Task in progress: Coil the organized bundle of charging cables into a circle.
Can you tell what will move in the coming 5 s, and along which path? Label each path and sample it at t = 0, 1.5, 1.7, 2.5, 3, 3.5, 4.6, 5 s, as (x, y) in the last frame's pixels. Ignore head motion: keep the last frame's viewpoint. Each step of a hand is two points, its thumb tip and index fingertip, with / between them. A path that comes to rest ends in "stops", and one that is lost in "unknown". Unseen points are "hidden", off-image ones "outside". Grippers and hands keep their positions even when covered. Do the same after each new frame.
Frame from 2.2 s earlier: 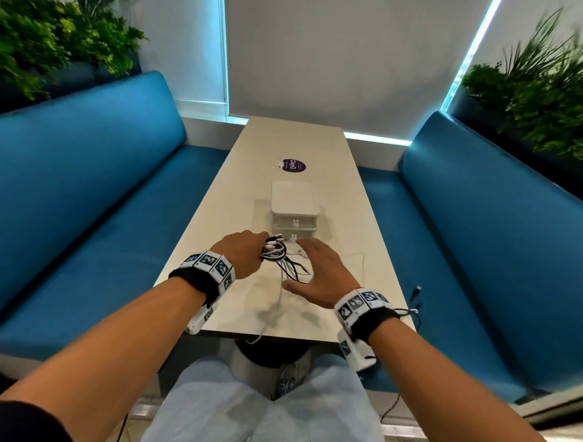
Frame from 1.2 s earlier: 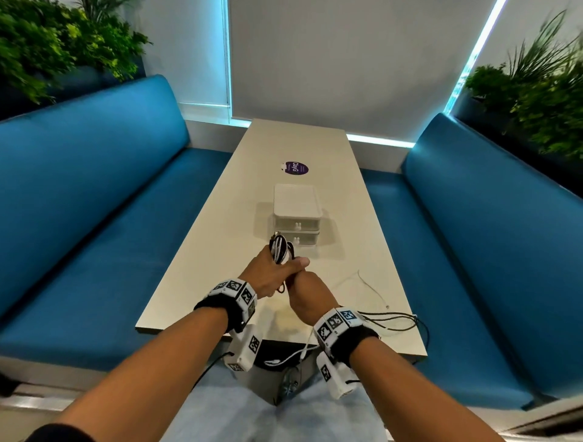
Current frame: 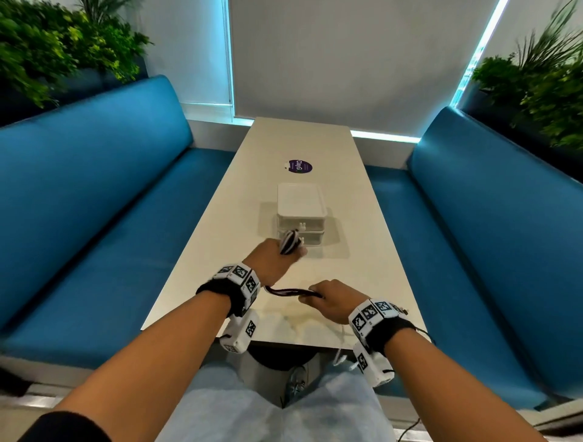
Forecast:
bundle of black and white charging cables: (289, 244) (304, 279) (292, 264) (298, 261) (282, 248) (283, 237) (299, 272) (284, 256)
left hand: (305, 246)/(286, 263) (303, 289)/(298, 286) (300, 271)/(289, 273) (325, 272)/(307, 276) (296, 251)/(292, 264) (298, 247)/(291, 256) (278, 277)/(289, 275) (298, 269)/(283, 276)
right hand: (301, 296)/(314, 307) (302, 289)/(309, 278) (314, 287)/(318, 282) (306, 286)/(298, 284) (304, 298)/(296, 266) (292, 299)/(296, 309) (300, 295)/(299, 286) (317, 285)/(319, 291)

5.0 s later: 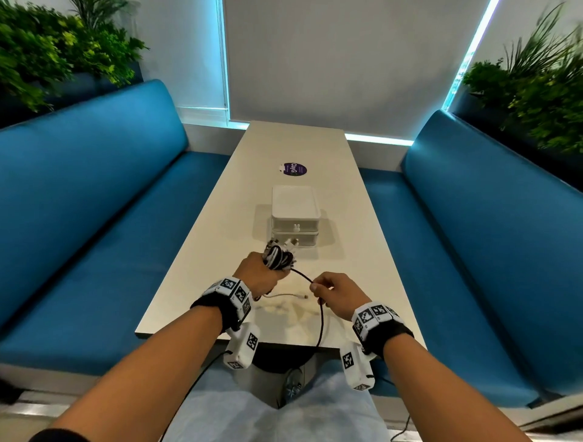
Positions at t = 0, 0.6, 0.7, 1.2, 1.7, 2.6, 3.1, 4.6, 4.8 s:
bundle of black and white charging cables: (278, 257) (293, 270) (295, 270) (276, 245) (279, 250) (296, 277) (284, 272) (307, 309) (309, 304)
left hand: (292, 269)/(278, 276) (302, 289)/(300, 290) (302, 288)/(298, 289) (285, 257)/(282, 267) (290, 259)/(284, 265) (288, 290)/(287, 283) (293, 287)/(282, 278) (300, 294)/(300, 279) (295, 286)/(297, 277)
right hand: (311, 286)/(313, 291) (309, 275)/(307, 286) (310, 277)/(305, 289) (289, 312)/(285, 293) (283, 310)/(284, 311) (308, 287)/(302, 274) (305, 294)/(305, 293) (286, 314)/(286, 300) (300, 309)/(307, 302)

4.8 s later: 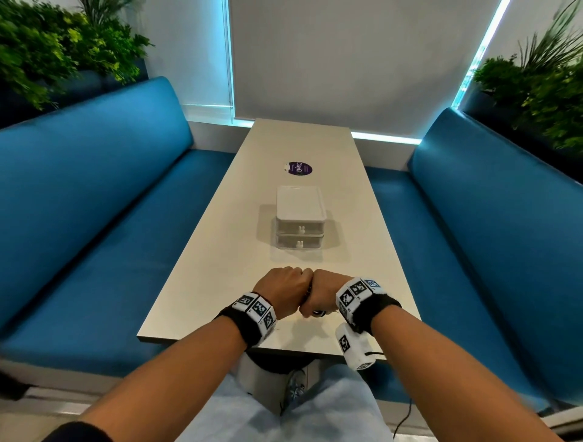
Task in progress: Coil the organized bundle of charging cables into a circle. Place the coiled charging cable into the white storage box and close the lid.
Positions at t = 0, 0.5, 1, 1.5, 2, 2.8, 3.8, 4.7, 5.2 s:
bundle of black and white charging cables: (314, 310) (307, 286) (306, 289) (301, 279) (298, 240) (291, 237) (290, 242) (297, 282) (294, 281)
white storage box with clear drawers: (301, 216) (301, 216) (301, 216) (301, 216) (299, 209) (302, 229) (300, 237) (304, 240) (305, 240)
left hand: (300, 291)/(301, 281) (294, 297)/(295, 294) (301, 302)/(296, 295) (286, 280)/(288, 281) (289, 260)/(283, 244) (302, 271)/(285, 281) (280, 286)/(272, 287) (296, 273)/(290, 240) (287, 270)/(287, 244)
right hand: (304, 314)/(312, 308) (311, 291)/(314, 289) (311, 290)/(312, 284) (304, 282)/(307, 280) (314, 240)/(312, 237) (302, 247)/(303, 241) (301, 255)/(300, 248) (306, 288)/(312, 285) (294, 291)/(300, 293)

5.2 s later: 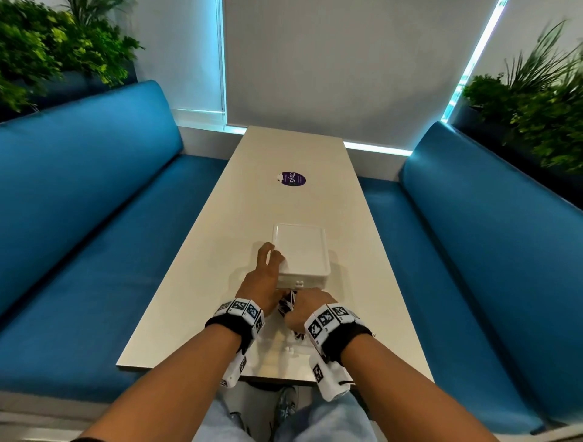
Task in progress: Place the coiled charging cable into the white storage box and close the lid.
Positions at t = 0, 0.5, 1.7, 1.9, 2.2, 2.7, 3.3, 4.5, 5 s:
bundle of black and white charging cables: (289, 303) (285, 299) (292, 297) (290, 297) (293, 296) (292, 293) (291, 299) (299, 311) (298, 308)
left hand: (281, 289)/(281, 262) (284, 283)/(281, 258) (283, 288)/(282, 257) (273, 286)/(281, 260) (275, 289)/(279, 262) (273, 283)/(281, 257) (269, 289)/(280, 259) (300, 302)/(281, 257) (298, 297)/(281, 256)
right hand: (290, 314)/(296, 316) (291, 309)/(295, 297) (299, 308)/(301, 308) (300, 309)/(301, 309) (296, 306)/(300, 306) (288, 296)/(310, 288) (297, 306)/(304, 302) (310, 305)/(331, 294) (309, 295)/(319, 293)

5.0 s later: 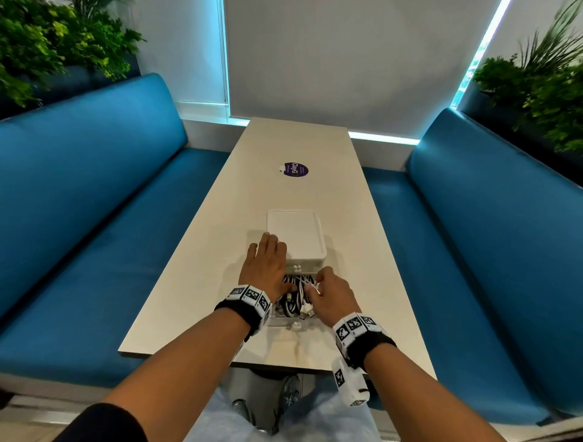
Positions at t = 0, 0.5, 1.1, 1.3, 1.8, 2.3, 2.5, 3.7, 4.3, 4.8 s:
bundle of black and white charging cables: (296, 297) (291, 297) (293, 292) (291, 293) (290, 288) (294, 290) (292, 291) (302, 284) (299, 280) (288, 282)
left hand: (297, 286)/(280, 245) (294, 282)/(280, 245) (292, 291)/(278, 244) (289, 288)/(278, 247) (272, 265)/(280, 245) (274, 264)/(279, 239) (274, 265)/(278, 238) (297, 287)/(281, 243) (282, 282)/(281, 250) (285, 288)/(282, 251)
right hand: (307, 284)/(317, 282) (295, 295)/(305, 292) (297, 289)/(317, 280) (295, 291)/(309, 294) (298, 279)/(324, 277) (311, 284)/(319, 285) (311, 285)/(321, 286) (291, 288)/(307, 294) (302, 281)/(319, 270) (300, 283)/(321, 268)

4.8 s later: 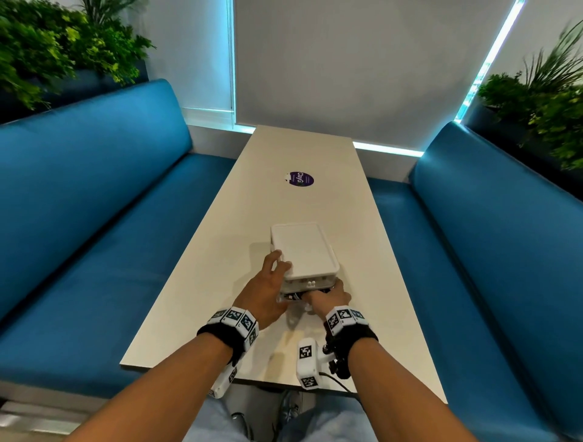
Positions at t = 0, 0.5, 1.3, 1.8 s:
left hand: (292, 302)/(289, 264) (281, 297)/(292, 268) (279, 301)/(276, 288) (279, 303)/(275, 291)
right hand: (307, 296)/(328, 282) (317, 304)/(334, 291) (325, 313)/(326, 295) (325, 313)/(324, 298)

